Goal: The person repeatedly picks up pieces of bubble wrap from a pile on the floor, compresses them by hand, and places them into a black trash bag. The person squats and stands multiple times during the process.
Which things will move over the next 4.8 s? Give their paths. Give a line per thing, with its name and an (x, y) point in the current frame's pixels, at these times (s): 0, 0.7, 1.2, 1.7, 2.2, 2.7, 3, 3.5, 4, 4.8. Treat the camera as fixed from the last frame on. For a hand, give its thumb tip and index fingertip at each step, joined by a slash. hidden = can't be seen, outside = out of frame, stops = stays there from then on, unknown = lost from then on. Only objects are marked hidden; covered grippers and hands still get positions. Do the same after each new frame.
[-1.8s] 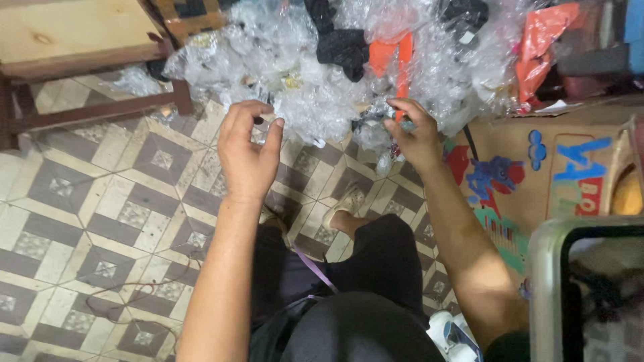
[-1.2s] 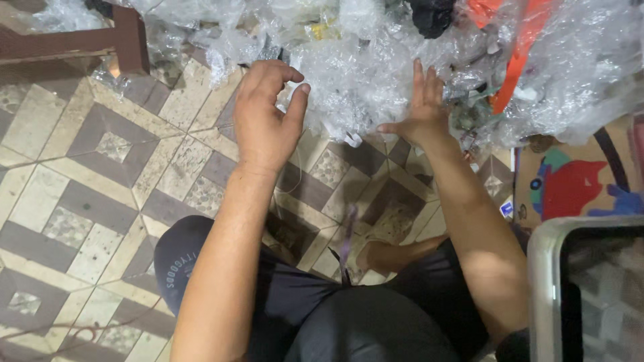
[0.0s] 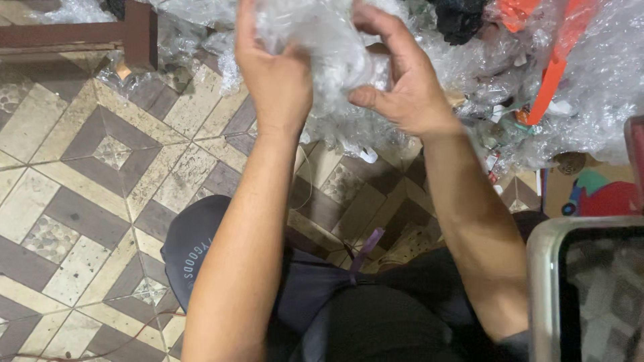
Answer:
clear bubble wrap wad: (317, 42) (235, 45) (297, 37) (345, 54) (356, 108) (555, 185) hidden hidden hidden hidden
whitish bubble wrap wad with label: hidden (349, 122) (385, 54) (389, 62) (497, 69) outside hidden hidden hidden hidden
left hand: (317, 32)/outside (261, 48)/(205, 21) (314, 66)/(278, 14) (372, 78)/(355, 28) (386, 127)/(340, 89) (616, 222)/(485, 40) unknown
right hand: (353, 96)/(367, 21) (357, 104)/(332, 91) (411, 60)/(416, 41) (390, 79)/(406, 38) (532, 64)/(542, 42) outside unknown

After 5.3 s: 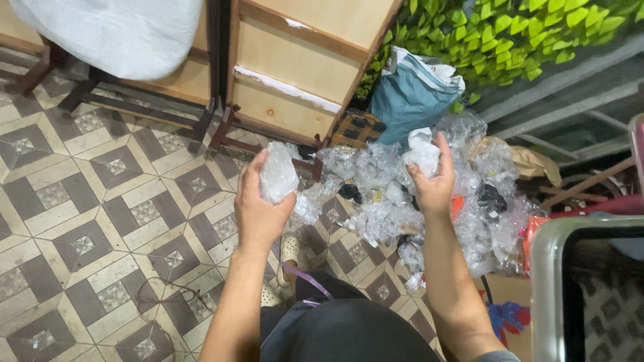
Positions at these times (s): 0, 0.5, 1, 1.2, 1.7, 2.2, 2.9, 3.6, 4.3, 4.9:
clear bubble wrap wad: (278, 174) (228, 121) (117, 48) (72, 23) outside outside outside hidden hidden hidden
whitish bubble wrap wad with label: (422, 154) (385, 99) (295, 42) (261, 27) outside outside outside outside hidden hidden
left hand: (293, 192)/(255, 144) (248, 141)/(191, 93) (142, 72)/(77, 10) (98, 50)/outside (56, 7)/outside outside outside outside outside outside
right hand: (405, 164)/(450, 131) (374, 112)/(425, 74) (288, 58)/(313, 6) (251, 40)/outside (218, 10)/outside outside outside outside outside outside

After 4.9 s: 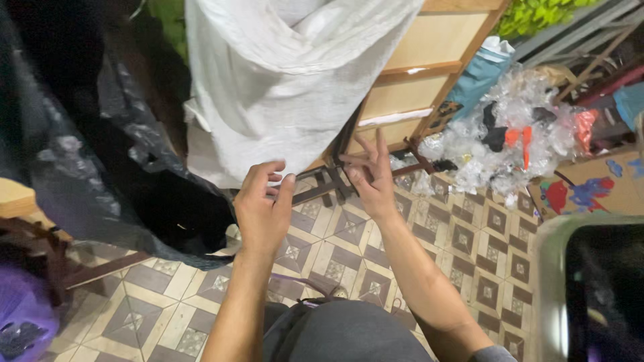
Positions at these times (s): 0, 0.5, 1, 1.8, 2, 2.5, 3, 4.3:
left hand: (291, 177)/(278, 155) (382, 194)/(375, 183) (430, 184)/(429, 172) (494, 128)/(494, 120) (521, 132)/(522, 127) (589, 153)/(590, 149) (604, 135)/(605, 133) outside
right hand: (350, 171)/(369, 138) (472, 219)/(485, 202) (526, 216)/(532, 206) (582, 191)/(586, 186) (607, 193)/(612, 188) outside outside outside

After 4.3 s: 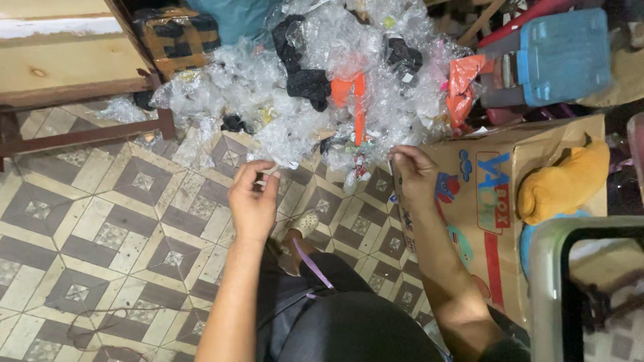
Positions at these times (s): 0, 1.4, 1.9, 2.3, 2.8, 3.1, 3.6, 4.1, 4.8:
crumpled bubble wrap bundle: hidden hidden hidden (340, 168) (329, 177) (326, 168) (311, 181) (318, 172) (357, 186)
large clear bubble wrap sheet: (312, 123) (312, 123) (324, 139) (318, 128) (315, 132) (315, 132) (315, 132) (315, 132) hidden
left hand: (277, 175)/(272, 165) (271, 173)/(265, 164) (303, 160)/(284, 143) (309, 157)/(309, 152) (309, 160)/(307, 154) (306, 176)/(303, 161) (288, 168)/(281, 160) (313, 187)/(303, 150) (353, 201)/(346, 179)
right hand: (395, 156)/(394, 148) (308, 178)/(299, 159) (331, 150)/(333, 141) (342, 161)/(354, 149) (342, 176)/(345, 173) (340, 163)/(337, 160) (318, 176)/(311, 168) (319, 163)/(321, 158) (360, 180)/(362, 173)

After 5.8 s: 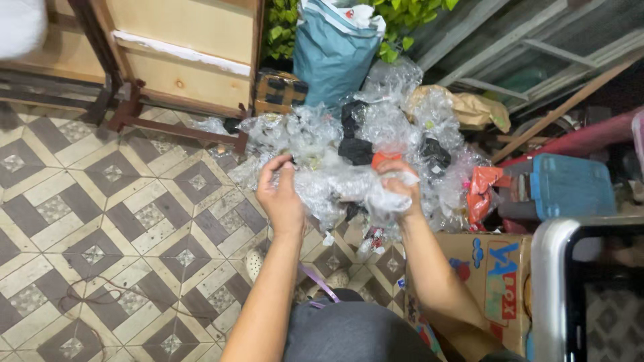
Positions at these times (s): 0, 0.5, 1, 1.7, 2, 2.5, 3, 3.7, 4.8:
small clear bubble wrap piece: (307, 189) (293, 174) (338, 194) (320, 180) (322, 182) (211, 153) (183, 130) outside outside
crumpled bubble wrap bundle: (370, 191) (375, 189) (374, 192) (373, 187) (351, 187) (270, 155) (196, 125) (171, 48) outside
left hand: (292, 163)/(293, 153) (307, 178)/(296, 159) (356, 200)/(346, 175) (338, 176)/(334, 169) (336, 189)/(329, 173) (227, 154)/(218, 133) (200, 132)/(189, 114) outside outside
right hand: (383, 185)/(379, 172) (393, 168)/(384, 154) (374, 189)/(373, 171) (379, 193)/(388, 169) (347, 202)/(351, 180) (320, 163)/(329, 138) (242, 151)/(248, 132) (212, 67)/(241, 26) outside

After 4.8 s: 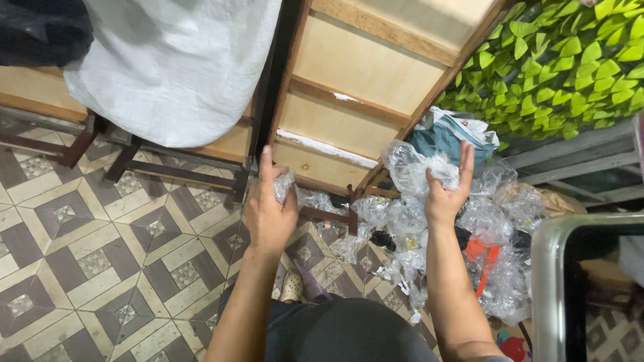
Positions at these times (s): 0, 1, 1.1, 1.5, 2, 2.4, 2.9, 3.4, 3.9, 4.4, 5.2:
small clear bubble wrap piece: (283, 186) (100, 89) (89, 84) (45, 44) outside hidden hidden hidden hidden hidden hidden
crumpled bubble wrap bundle: (421, 171) (255, 86) (249, 83) (221, 52) (166, 15) outside outside outside outside hidden hidden
black trash bag: (42, 30) (42, 30) (42, 30) (42, 30) (42, 30) outside outside outside outside stops
left hand: (286, 188)/(274, 152) (104, 91)/(77, 46) (94, 83)/(74, 43) (59, 50)/(23, 4) outside outside outside outside outside (174, 54)/(176, 40) (242, 80)/(245, 71)
right hand: (430, 174)/(456, 151) (282, 101)/(313, 72) (276, 92)/(296, 71) (253, 70)/(272, 38) (209, 45)/(209, 24) (118, 8)/outside outside outside (131, 35)/(162, 19) (245, 143)/(261, 130) (279, 176)/(299, 174)

